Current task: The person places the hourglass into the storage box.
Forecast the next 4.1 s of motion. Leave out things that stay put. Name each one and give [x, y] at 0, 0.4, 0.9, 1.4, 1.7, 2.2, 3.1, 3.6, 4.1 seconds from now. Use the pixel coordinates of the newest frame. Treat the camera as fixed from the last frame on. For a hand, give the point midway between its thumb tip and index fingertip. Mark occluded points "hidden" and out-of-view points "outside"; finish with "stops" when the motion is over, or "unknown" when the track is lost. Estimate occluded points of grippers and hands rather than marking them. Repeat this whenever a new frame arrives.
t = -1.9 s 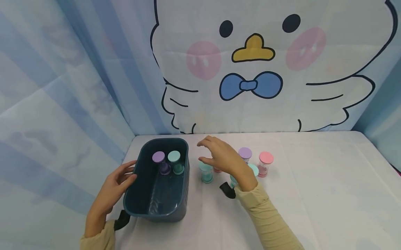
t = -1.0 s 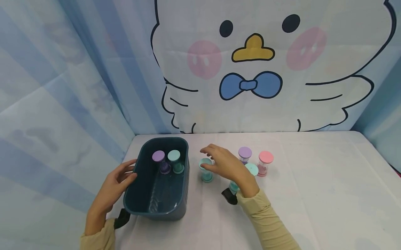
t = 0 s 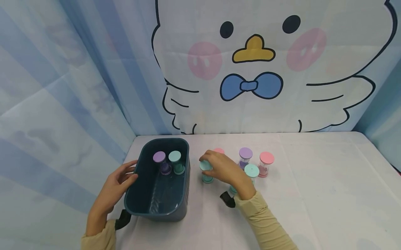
mint green hourglass: [207, 172] [207, 172] [204, 164] [202, 160] [201, 158] [200, 154] [195, 151] [190, 150] [183, 151]
right hand: [203, 168] [202, 166] [200, 159] [198, 155] [197, 152] [195, 150] [190, 146] [186, 145] [179, 145]

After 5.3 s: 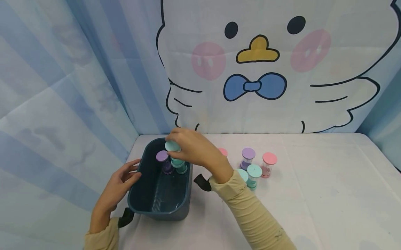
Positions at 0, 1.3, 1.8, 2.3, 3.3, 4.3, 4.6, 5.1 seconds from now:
mint green hourglass: [175, 154] [161, 164] [160, 166] [162, 169] [162, 173] [162, 178] stops
right hand: [169, 148] [154, 158] [153, 161] [154, 163] [155, 168] [155, 175] [154, 173] [155, 169]

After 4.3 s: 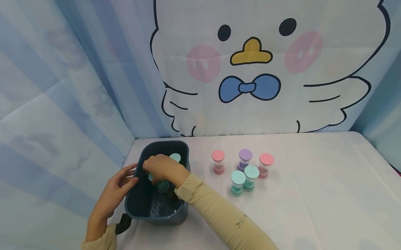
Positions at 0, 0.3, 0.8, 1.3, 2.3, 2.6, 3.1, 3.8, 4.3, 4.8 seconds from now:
right hand: [152, 178] [150, 177] [151, 172] [155, 169] [173, 163] [179, 162] [191, 161] [204, 160] [212, 159] [215, 159]

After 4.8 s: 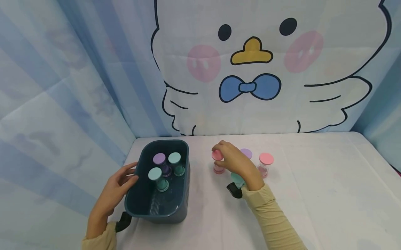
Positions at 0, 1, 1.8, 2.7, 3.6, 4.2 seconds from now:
pink hourglass: [218, 162] [217, 161] [213, 155] [206, 155] [194, 153] [190, 150]
right hand: [215, 158] [215, 155] [212, 151] [207, 149] [197, 145] [190, 144]

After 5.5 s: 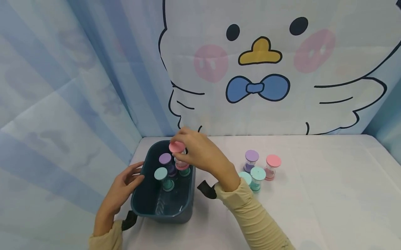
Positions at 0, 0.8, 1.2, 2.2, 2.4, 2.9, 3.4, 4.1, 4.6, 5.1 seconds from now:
pink hourglass: [180, 156] [176, 164] [178, 167] [180, 175] [180, 176] stops
right hand: [175, 150] [169, 156] [172, 160] [175, 169] [175, 171] [175, 174] [175, 173] [177, 170] [186, 169] [197, 169]

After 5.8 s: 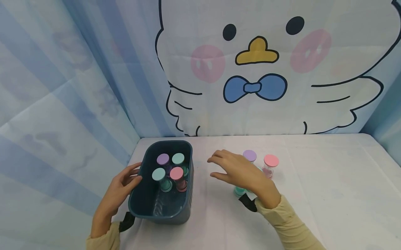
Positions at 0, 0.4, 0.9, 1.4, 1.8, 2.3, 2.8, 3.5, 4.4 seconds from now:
mint green hourglass: [240, 189] [240, 189] [240, 189] [240, 189] [240, 185] [238, 186] [235, 185] [227, 179] [216, 175]
right hand: [211, 170] [219, 172] [227, 175] [234, 179] [236, 182] [234, 183] [234, 183] [227, 175] [217, 170]

